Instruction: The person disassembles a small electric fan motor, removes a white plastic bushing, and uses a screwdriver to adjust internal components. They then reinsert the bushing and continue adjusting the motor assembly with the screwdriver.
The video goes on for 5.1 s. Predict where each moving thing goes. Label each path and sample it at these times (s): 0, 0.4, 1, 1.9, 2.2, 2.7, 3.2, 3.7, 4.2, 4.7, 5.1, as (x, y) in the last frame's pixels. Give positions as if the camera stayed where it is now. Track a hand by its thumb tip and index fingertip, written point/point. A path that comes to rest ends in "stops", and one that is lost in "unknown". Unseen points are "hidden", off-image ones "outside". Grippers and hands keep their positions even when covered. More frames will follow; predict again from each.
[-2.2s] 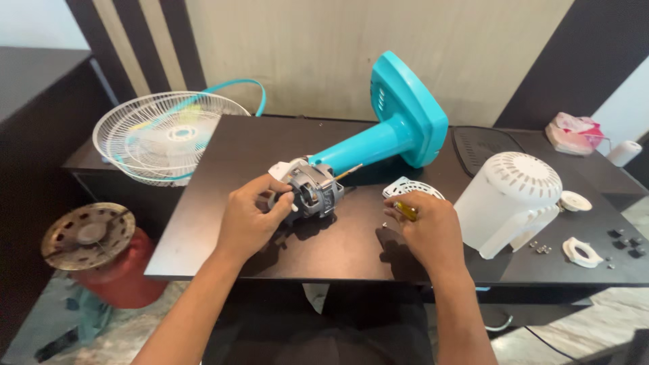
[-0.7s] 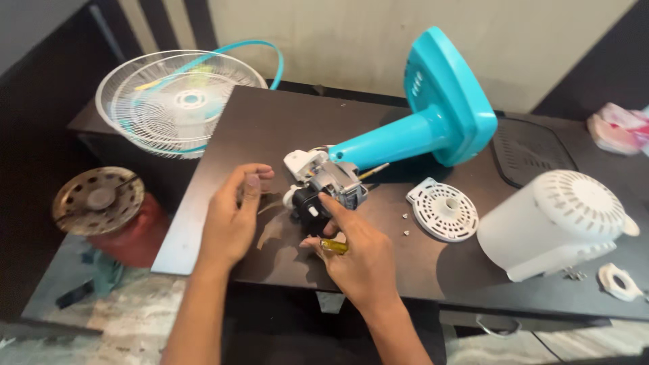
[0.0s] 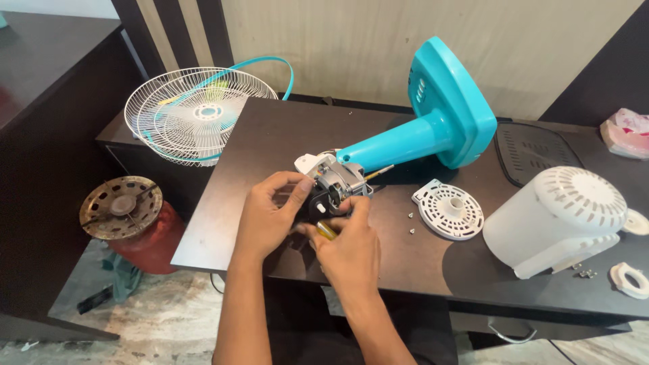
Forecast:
yellow-handled screwdriver: (328, 232) (329, 231) (330, 235) (391, 229) (435, 217) (423, 217) (433, 230) stops
black plastic gearbox cover: (320, 205) (319, 208) (323, 208) (391, 216) stops
left hand: (307, 184)/(310, 185) (307, 191)/(311, 189) (310, 192)/(312, 183) (313, 197)/(314, 189) (311, 196)/(312, 189) (313, 196)/(314, 187) (307, 191)/(314, 186) (300, 195)/(309, 182) (296, 187)/(305, 182) (302, 186)/(306, 183) (301, 187)/(311, 186)
right hand: (302, 225)/(343, 208) (306, 227)/(336, 202) (311, 230)/(323, 188) (370, 229)/(404, 190) (423, 221)/(434, 194) (420, 221)/(422, 205) (341, 214)/(345, 205) (324, 220)/(328, 208) (321, 223)/(330, 203) (327, 222)/(328, 209) (342, 218)/(345, 212)

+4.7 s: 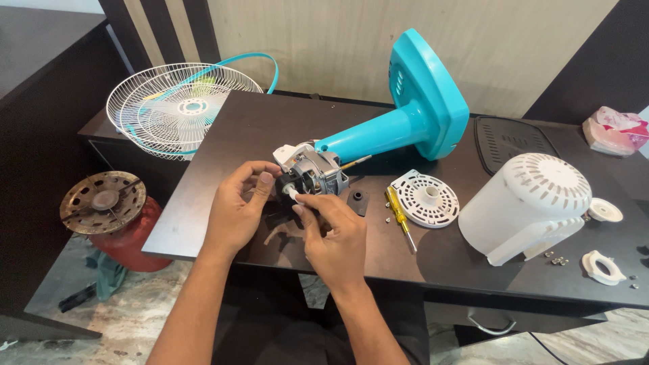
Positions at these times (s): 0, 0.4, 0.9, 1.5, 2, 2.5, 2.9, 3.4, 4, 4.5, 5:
white plastic geared bushing: (292, 193) (293, 203) (291, 194) (293, 190) (285, 191) (286, 193) (293, 192) (289, 197) (290, 207) (291, 200) (292, 199)
left hand: (273, 173)/(279, 171) (271, 173)/(283, 175) (274, 174)/(273, 174) (282, 195)/(282, 180) (276, 189)/(267, 179) (276, 190)/(270, 182) (290, 202)/(286, 195) (285, 197)/(280, 169) (294, 216)/(291, 198) (287, 204)/(283, 194) (286, 202)/(283, 194)
right hand: (296, 208)/(297, 194) (310, 204)/(313, 198) (318, 199)/(317, 194) (314, 205)/(316, 202) (300, 217)/(302, 213) (297, 218)/(295, 200) (299, 215)/(302, 199) (292, 222)/(291, 187) (295, 219)/(292, 202) (303, 211)/(309, 195) (301, 211)/(304, 195)

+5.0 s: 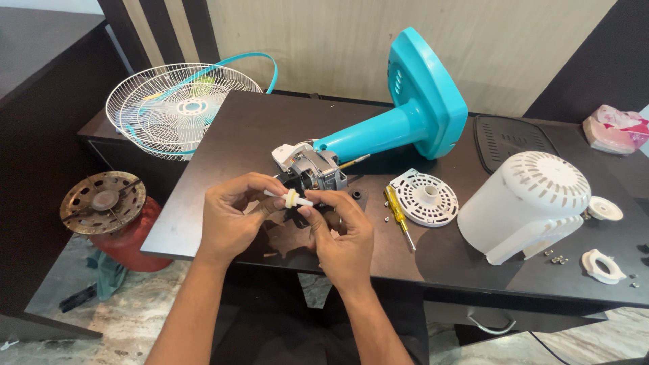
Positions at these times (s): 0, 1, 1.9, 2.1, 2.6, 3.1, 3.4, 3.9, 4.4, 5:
white plastic geared bushing: (291, 199) (293, 204) (287, 204) (284, 199) (288, 201) (290, 205) (290, 204) (342, 183) stops
left hand: (285, 202)/(282, 194) (288, 204)/(284, 196) (285, 206)/(282, 196) (281, 200)/(278, 191) (280, 204)/(277, 195) (284, 203)/(278, 198) (284, 206)/(275, 200) (260, 169)/(263, 164) (266, 176)/(284, 171) (267, 186)/(284, 173)
right hand: (300, 210)/(303, 194) (293, 214)/(298, 200) (290, 218)/(291, 203) (284, 225)/(289, 202) (292, 218)/(299, 196) (298, 213)/(301, 205) (300, 213)/(307, 205) (350, 195)/(354, 193) stops

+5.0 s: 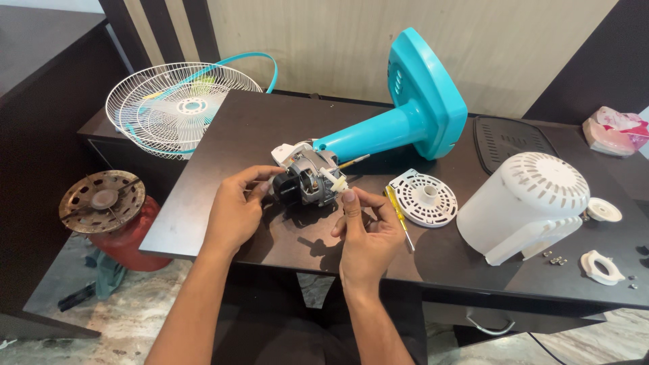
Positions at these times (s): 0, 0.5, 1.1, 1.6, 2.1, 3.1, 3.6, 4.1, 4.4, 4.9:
white plastic geared bushing: (339, 184) (335, 184) (282, 190) (274, 184) (273, 182) (270, 182) (284, 194) (305, 212) (294, 198) (291, 194)
left hand: (267, 185)/(284, 173) (269, 175)/(283, 172) (271, 180)/(273, 182) (262, 174)/(266, 176) (262, 172)/(266, 175) (257, 171)/(264, 177) (272, 181)/(276, 184) (256, 168)/(269, 162) (259, 170)/(277, 170) (262, 171)/(284, 177)
right hand: (348, 194)/(351, 194) (345, 195)/(346, 195) (347, 177)/(346, 172) (356, 166)/(350, 161) (360, 168)/(346, 161) (357, 178)/(352, 171) (315, 210)/(321, 193) (315, 224)/(319, 215) (302, 212)/(306, 203) (296, 208)/(300, 199)

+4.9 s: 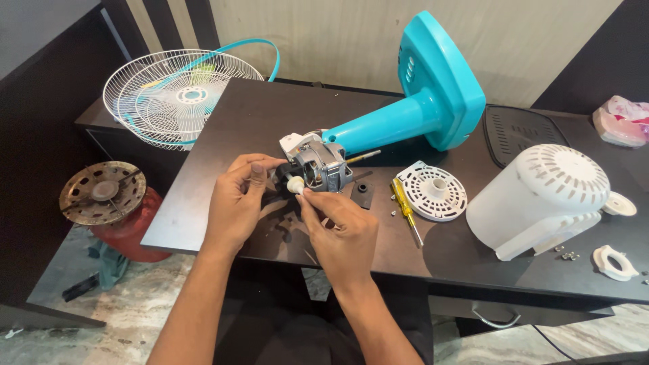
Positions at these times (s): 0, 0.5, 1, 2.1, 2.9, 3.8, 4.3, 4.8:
left hand: (264, 160)/(287, 166) (272, 164)/(285, 166) (287, 182)/(285, 168) (292, 189)/(290, 163) (290, 188)/(288, 162) (286, 183)/(290, 162) (277, 178)/(287, 161) (278, 176)/(288, 161)
right hand: (301, 199)/(305, 189) (299, 193)/(302, 187) (298, 196)/(302, 182) (374, 160)/(372, 147) (375, 157)/(375, 145) (378, 149)/(378, 154) (375, 142)/(378, 156) (378, 149)/(376, 157)

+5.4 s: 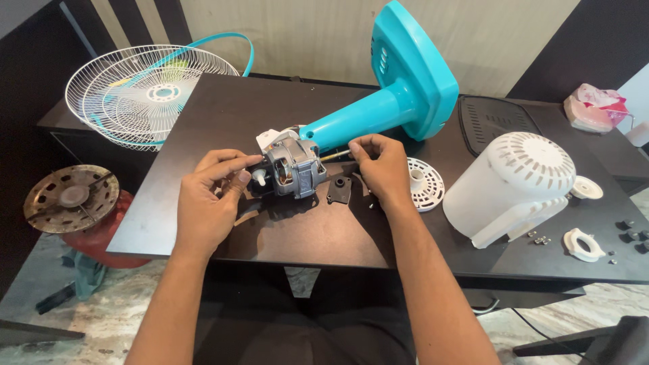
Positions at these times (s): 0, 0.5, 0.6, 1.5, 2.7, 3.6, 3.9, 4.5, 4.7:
left hand: (249, 176)/(259, 158) (251, 175)/(260, 159) (251, 175)/(259, 159) (230, 166)/(240, 157) (268, 182)/(258, 180) (266, 187)/(260, 180) (269, 187)/(258, 180) (267, 180)/(245, 145) (265, 183)/(243, 147)
right hand: (352, 143)/(351, 148) (349, 143)/(352, 148) (350, 146)/(352, 149) (364, 128)/(365, 139) (395, 121)/(384, 132) stops

